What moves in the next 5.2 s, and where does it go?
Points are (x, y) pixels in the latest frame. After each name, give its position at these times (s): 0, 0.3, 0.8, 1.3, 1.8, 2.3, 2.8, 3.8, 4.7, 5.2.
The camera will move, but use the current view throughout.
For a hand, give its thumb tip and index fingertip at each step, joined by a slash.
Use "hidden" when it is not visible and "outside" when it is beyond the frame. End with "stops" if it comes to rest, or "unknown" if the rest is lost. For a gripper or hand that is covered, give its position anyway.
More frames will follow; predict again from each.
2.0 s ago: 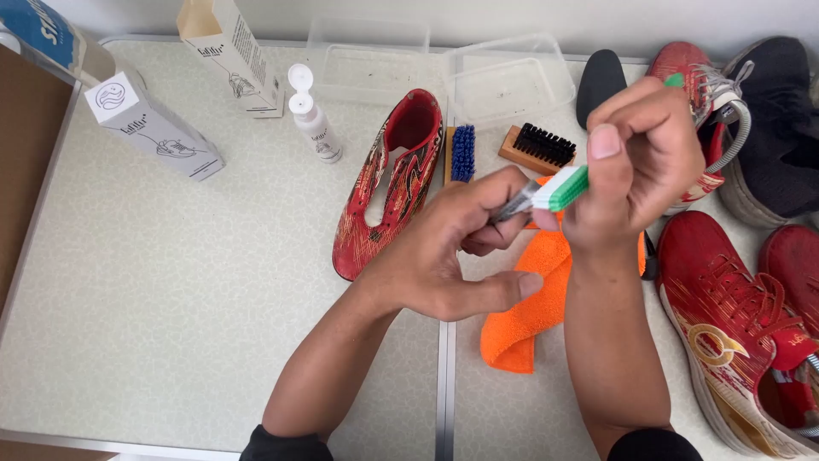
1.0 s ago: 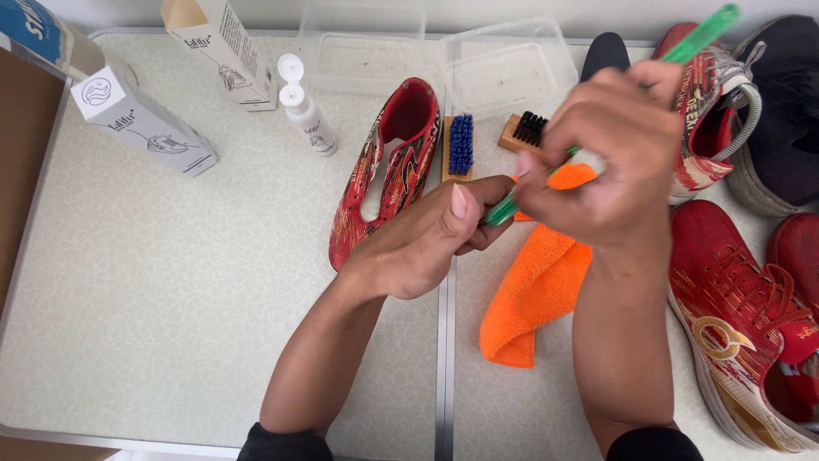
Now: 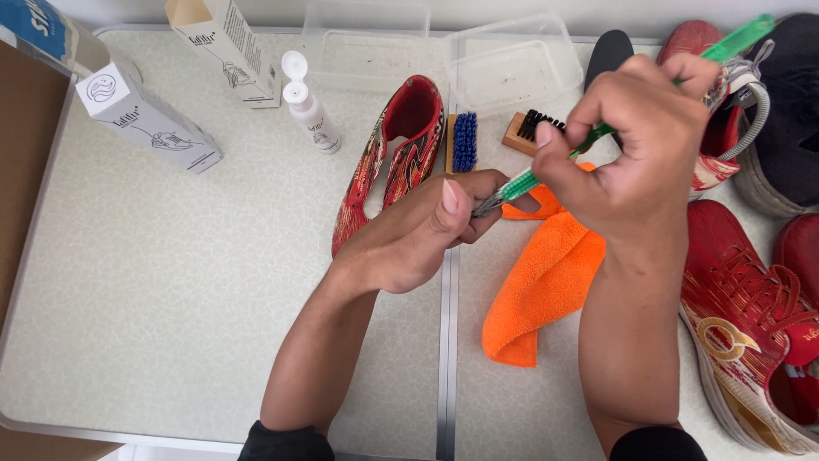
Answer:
green toothbrush: (604, 129) (564, 139) (585, 129) (608, 122) (604, 122) (581, 127) (563, 134) (628, 113) (578, 134) (592, 110)
gray shoelace: (486, 206) (486, 204) (487, 200) (487, 197) (485, 199) hidden hidden (487, 209) (471, 211) (464, 166)
left hand: (447, 191)/(477, 240) (454, 188)/(465, 228) (453, 194)/(489, 233) (450, 195)/(486, 235) (445, 192)/(533, 208) (438, 187)/(498, 222) (436, 174)/(478, 225) (437, 161)/(547, 209) (433, 170)/(487, 234) (380, 142)/(460, 192)
right hand: (539, 128)/(582, 153) (476, 160)/(517, 189) (506, 146)/(547, 170) (551, 114)/(586, 146) (545, 101)/(581, 142) (496, 128)/(538, 169) (475, 150)/(520, 194) (574, 93)/(617, 143) (512, 126)/(562, 165) (649, 82)/(559, 101)

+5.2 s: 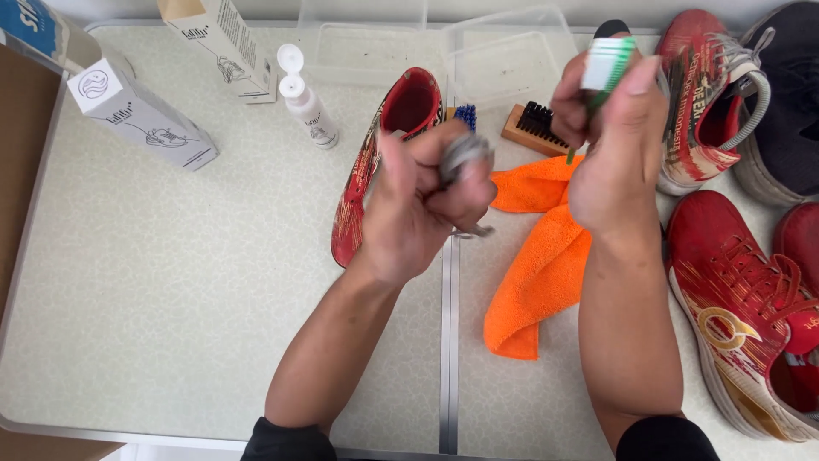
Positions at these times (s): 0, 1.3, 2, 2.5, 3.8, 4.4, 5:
green toothbrush: (594, 102) (572, 171) (623, 144) (630, 123) (564, 110) (507, 150) (569, 166)
gray shoelace: (465, 160) (461, 204) (496, 214) (489, 200) (491, 185) (448, 222) (451, 204)
left hand: (379, 136)/(461, 186) (384, 160)/(466, 229) (439, 237)/(516, 239) (450, 220)/(509, 225) (467, 169)/(510, 199) (466, 200)/(481, 213) (425, 195)/(482, 163)
right hand: (652, 73)/(559, 94) (541, 164)/(560, 199) (544, 159)/(568, 172) (530, 154)/(587, 156) (535, 107)/(635, 61) (494, 180)/(477, 171) (557, 160)/(532, 166)

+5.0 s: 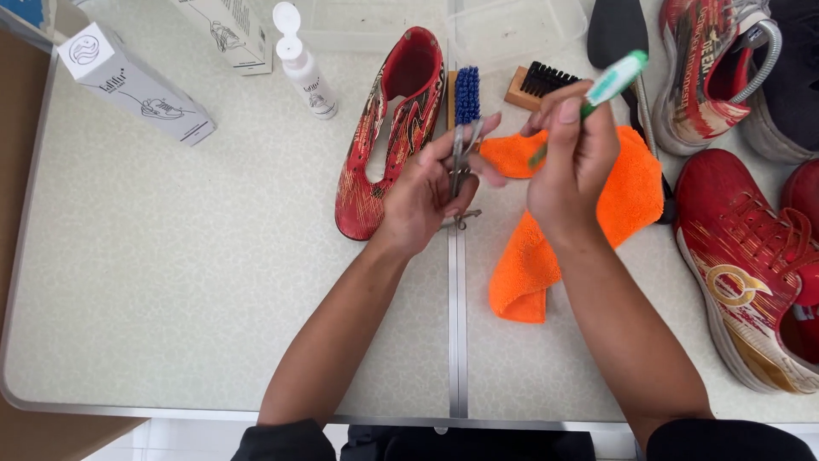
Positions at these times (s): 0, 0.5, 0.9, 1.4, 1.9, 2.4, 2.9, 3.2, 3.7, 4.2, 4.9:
green toothbrush: (582, 111) (567, 70) (553, 84) (568, 59) (544, 78) (575, 67) (633, 68) (588, 65) (594, 80) (560, 83) (557, 102)
gray shoelace: (459, 160) (501, 54) (494, 58) (468, 100) (488, 127) (500, 83) (522, 57) (492, 127) (511, 111) (495, 96) (507, 114)
left hand: (433, 150)/(491, 117) (485, 103)/(516, 23) (485, 65)/(517, 32) (436, 58)/(452, 105) (487, 99)/(491, 152) (480, 80)/(488, 78) (393, 37)/(407, 73) (465, 82)/(486, 110) (493, 110)/(488, 139) (439, 79)/(477, 83) (502, 94)/(505, 118)
right hand: (570, 104)/(542, 115) (498, 85)/(515, 66) (497, 75)/(503, 85) (519, 90)/(516, 51) (496, 102)/(492, 110) (524, 84)/(524, 83) (605, 53)/(590, 37) (510, 118)/(536, 37) (529, 96)/(538, 106) (506, 92)/(505, 100) (521, 104)/(584, 144)

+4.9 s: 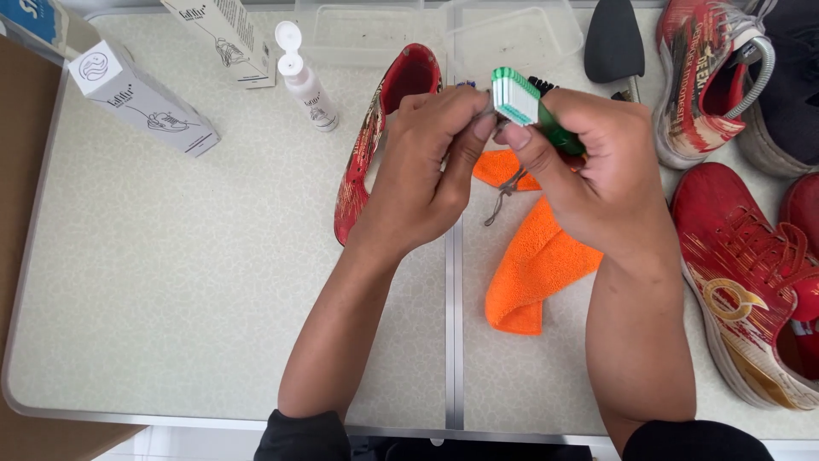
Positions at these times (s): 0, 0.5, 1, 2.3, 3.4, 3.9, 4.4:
green toothbrush: (545, 123) (564, 107) (534, 97) (520, 112) (612, 116) (603, 113) (601, 107)
gray shoelace: (496, 134) (502, 145) (473, 102) (468, 111) (501, 152) (499, 158) (491, 149)
left hand: (490, 116)/(494, 139) (492, 137)/(484, 185) (492, 129)/(509, 66) (470, 113)/(455, 139) (477, 148)/(524, 189) (468, 129)/(503, 202) (446, 113)/(514, 192)
right hand: (510, 125)/(572, 163) (519, 116)/(535, 124) (502, 127)/(506, 111) (489, 140)/(501, 167) (636, 78)/(590, 137) (545, 121)/(573, 146) (544, 106)/(570, 136)

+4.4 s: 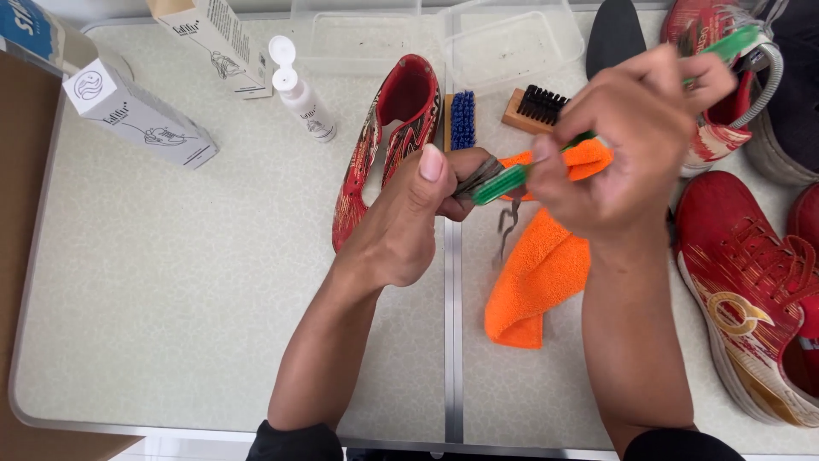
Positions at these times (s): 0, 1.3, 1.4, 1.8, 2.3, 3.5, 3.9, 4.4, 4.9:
green toothbrush: (595, 131) (580, 131) (601, 126) (574, 130) (539, 140) (555, 133) (545, 141) (572, 129) (570, 127)
gray shoelace: (480, 179) (462, 196) (465, 192) (479, 210) (460, 181) (464, 198) (458, 175) (447, 180) (469, 202)
left hand: (429, 152)/(506, 216) (398, 159)/(502, 215) (403, 163)/(507, 216) (399, 164)/(498, 216) (409, 169)/(423, 214) (391, 168)/(496, 205) (392, 169)/(440, 216) (375, 170)/(447, 210) (390, 169)/(510, 210)
right hand: (535, 130)/(564, 158) (513, 137)/(544, 148) (537, 131)/(566, 143) (486, 162)/(523, 164) (461, 175)/(501, 176) (485, 152)/(521, 155) (469, 174)/(502, 163) (502, 139)/(542, 144) (501, 151)/(535, 149)

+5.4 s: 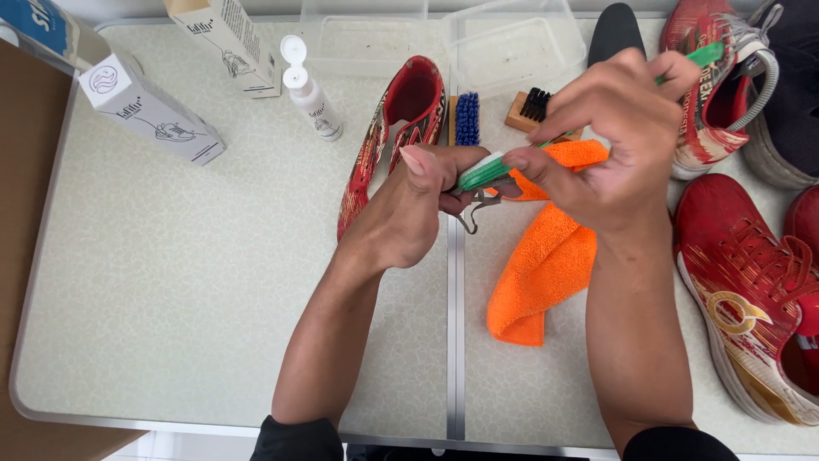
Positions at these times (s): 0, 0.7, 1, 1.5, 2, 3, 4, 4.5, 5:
green toothbrush: (578, 125) (548, 141) (556, 145) (540, 147) (521, 155) (586, 143) (594, 120) (608, 129) (575, 111)
gray shoelace: (473, 199) (468, 166) (473, 169) (467, 208) (462, 208) (469, 218) (470, 176) (467, 120) (473, 101)
left hand: (404, 157)/(510, 205) (388, 180)/(468, 207) (400, 208)/(453, 204) (375, 225)/(508, 219) (365, 235)/(482, 223) (448, 166)/(464, 212) (424, 147)/(495, 205) (457, 129)/(494, 75) (415, 112)/(477, 56)
right hand: (505, 150)/(542, 148) (484, 184)/(511, 163) (506, 170)/(534, 159) (534, 138)/(526, 142) (517, 142)/(508, 154) (497, 150)/(538, 168) (535, 119)/(569, 136) (491, 192)/(539, 129) (505, 136)/(563, 87)

